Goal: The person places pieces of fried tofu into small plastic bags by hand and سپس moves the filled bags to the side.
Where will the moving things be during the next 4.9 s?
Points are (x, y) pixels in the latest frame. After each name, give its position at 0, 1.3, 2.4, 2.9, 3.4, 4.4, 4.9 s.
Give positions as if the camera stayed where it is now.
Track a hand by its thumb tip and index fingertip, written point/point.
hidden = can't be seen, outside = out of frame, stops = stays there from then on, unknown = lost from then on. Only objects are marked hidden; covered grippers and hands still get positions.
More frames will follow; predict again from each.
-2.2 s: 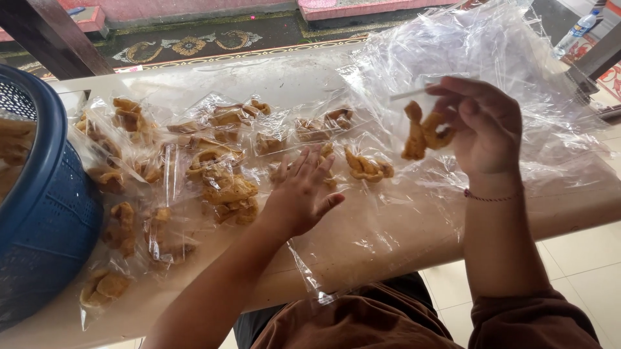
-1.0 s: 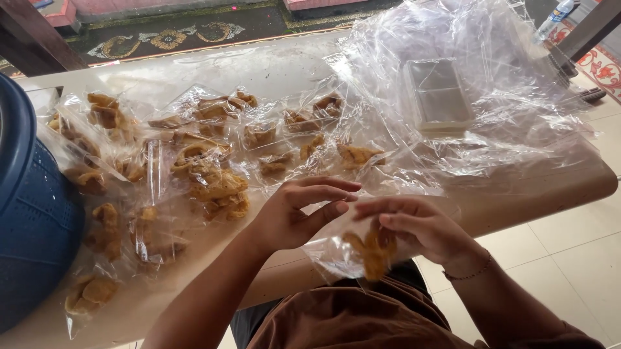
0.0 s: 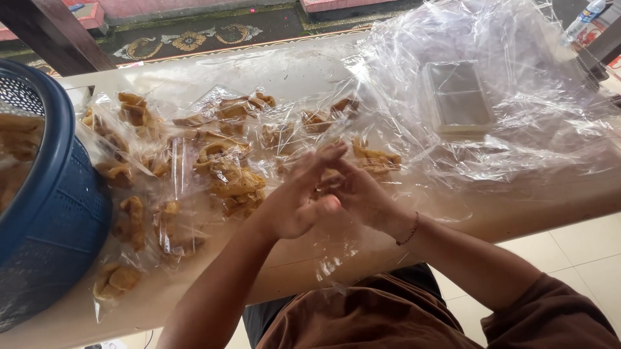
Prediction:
small clear bag of fried tofu: (326, 186) hidden (300, 202) stops
small clear bag of fried tofu: (246, 105) (246, 105) (246, 105) (261, 103) (318, 102) (329, 202) (330, 213)
left hand: (338, 208)/(345, 150) (344, 187)/(336, 142) (273, 154)/(251, 144) (273, 144)/(261, 119) (269, 153)/(288, 112) (328, 185)/(320, 173) (311, 165)/(315, 153)
right hand: (318, 187)/(311, 154) (333, 213)/(320, 167) (347, 234)/(334, 196) (348, 207)/(331, 181) (343, 138)/(335, 123) (343, 150)/(339, 153) (342, 158)/(333, 153)

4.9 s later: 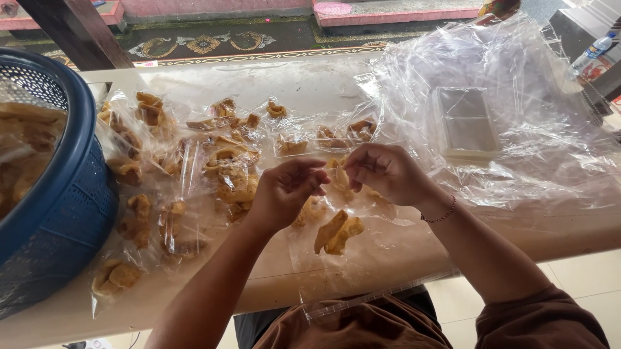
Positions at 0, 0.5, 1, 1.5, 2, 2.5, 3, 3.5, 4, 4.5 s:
small clear bag of fried tofu: (339, 227) (339, 223) (341, 225) (347, 217) (338, 218) (342, 213) (337, 214) (339, 217) (336, 217) (344, 221)
left hand: (321, 177)/(326, 166) (319, 182)/(326, 176) (317, 181)/(323, 177) (321, 187)/(326, 183) (319, 178)/(323, 174) (313, 175)/(324, 168) (308, 181)/(319, 180) (318, 176)/(321, 173) (321, 179)/(323, 172) (324, 189)/(323, 189)
right hand: (351, 173)/(343, 168) (355, 175)/(347, 173) (343, 177)/(341, 169) (351, 180)/(351, 174) (351, 168)/(348, 169) (353, 171)/(351, 165) (348, 182)/(346, 176) (352, 173)/(348, 170) (344, 177)/(345, 172) (345, 189)/(347, 182)

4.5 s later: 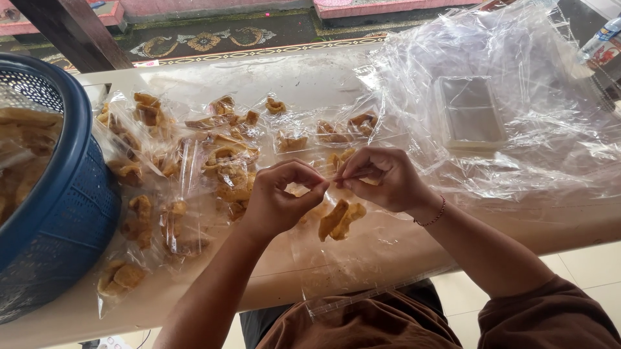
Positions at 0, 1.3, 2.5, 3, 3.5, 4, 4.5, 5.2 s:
small clear bag of fried tofu: (341, 217) (353, 221) (348, 225) (344, 226) (348, 226) stops
left hand: (321, 185)/(321, 185) (330, 196)/(333, 200) (327, 195)/(327, 199) (324, 194)/(323, 196) (327, 198)/(328, 202) (329, 204)/(323, 203) (329, 201)/(321, 205) (331, 203)/(327, 202)
right hand: (343, 184)/(345, 177) (342, 187)/(342, 192) (338, 191)/(336, 187) (337, 188)/(333, 182) (339, 188)/(335, 189) (334, 196)/(335, 195) (336, 195)/(334, 192) (342, 192)/(337, 189)

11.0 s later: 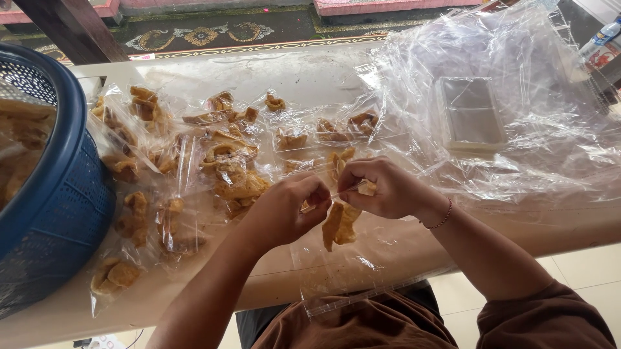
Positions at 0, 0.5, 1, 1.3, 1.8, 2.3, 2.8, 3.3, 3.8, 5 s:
small clear bag of fried tofu: (341, 223) (341, 220) (342, 219) (341, 222) (350, 221) (345, 213) (345, 207) (420, 185) (457, 249) (354, 189)
left hand: (330, 209)/(323, 206) (330, 202)/(321, 204) (331, 204)/(325, 207) (331, 202)/(322, 204) (337, 207)/(335, 208) (328, 209)/(324, 205) (324, 194)/(319, 192) (322, 197)/(313, 186) (366, 265)/(358, 257) (357, 207)/(340, 164)
right hand: (343, 196)/(342, 195) (339, 194)/(339, 193) (343, 193)/(339, 193) (343, 195)/(337, 191) (343, 194)/(341, 196) (343, 188)/(337, 187) (346, 202)/(327, 174) (428, 177)/(418, 148) (469, 225)/(459, 196) (363, 178)/(363, 154)

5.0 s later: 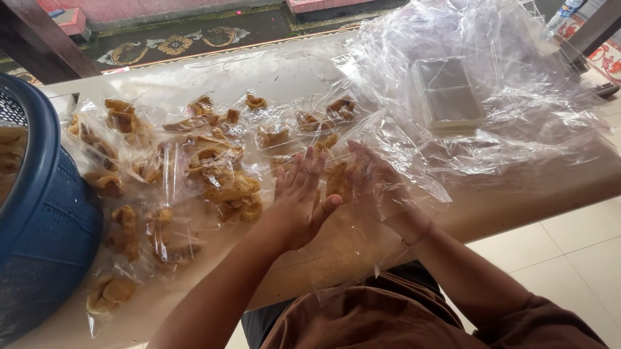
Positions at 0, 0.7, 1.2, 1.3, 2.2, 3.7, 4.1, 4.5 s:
small clear bag of fried tofu: (341, 180) (341, 193) (345, 183) (345, 183) (345, 183) hidden hidden hidden
small clear bag of curled fried tofu: (213, 154) (213, 154) (213, 154) (213, 154) (200, 147) (325, 206) (329, 210) (333, 212)
left hand: (344, 198)/(324, 157) (352, 215)/(343, 169) (341, 225)/(348, 175) (343, 229)/(347, 179) (219, 151)/(191, 146) (311, 170)/(308, 157) (309, 163)/(313, 156) (315, 168)/(318, 161)
right hand: (348, 169)/(345, 145) (350, 226)/(344, 179) (373, 254)/(351, 230) (362, 255)/(348, 225) (348, 132)/(326, 119) (337, 155)/(334, 161) (339, 155)/(333, 157) (339, 162)/(334, 158)

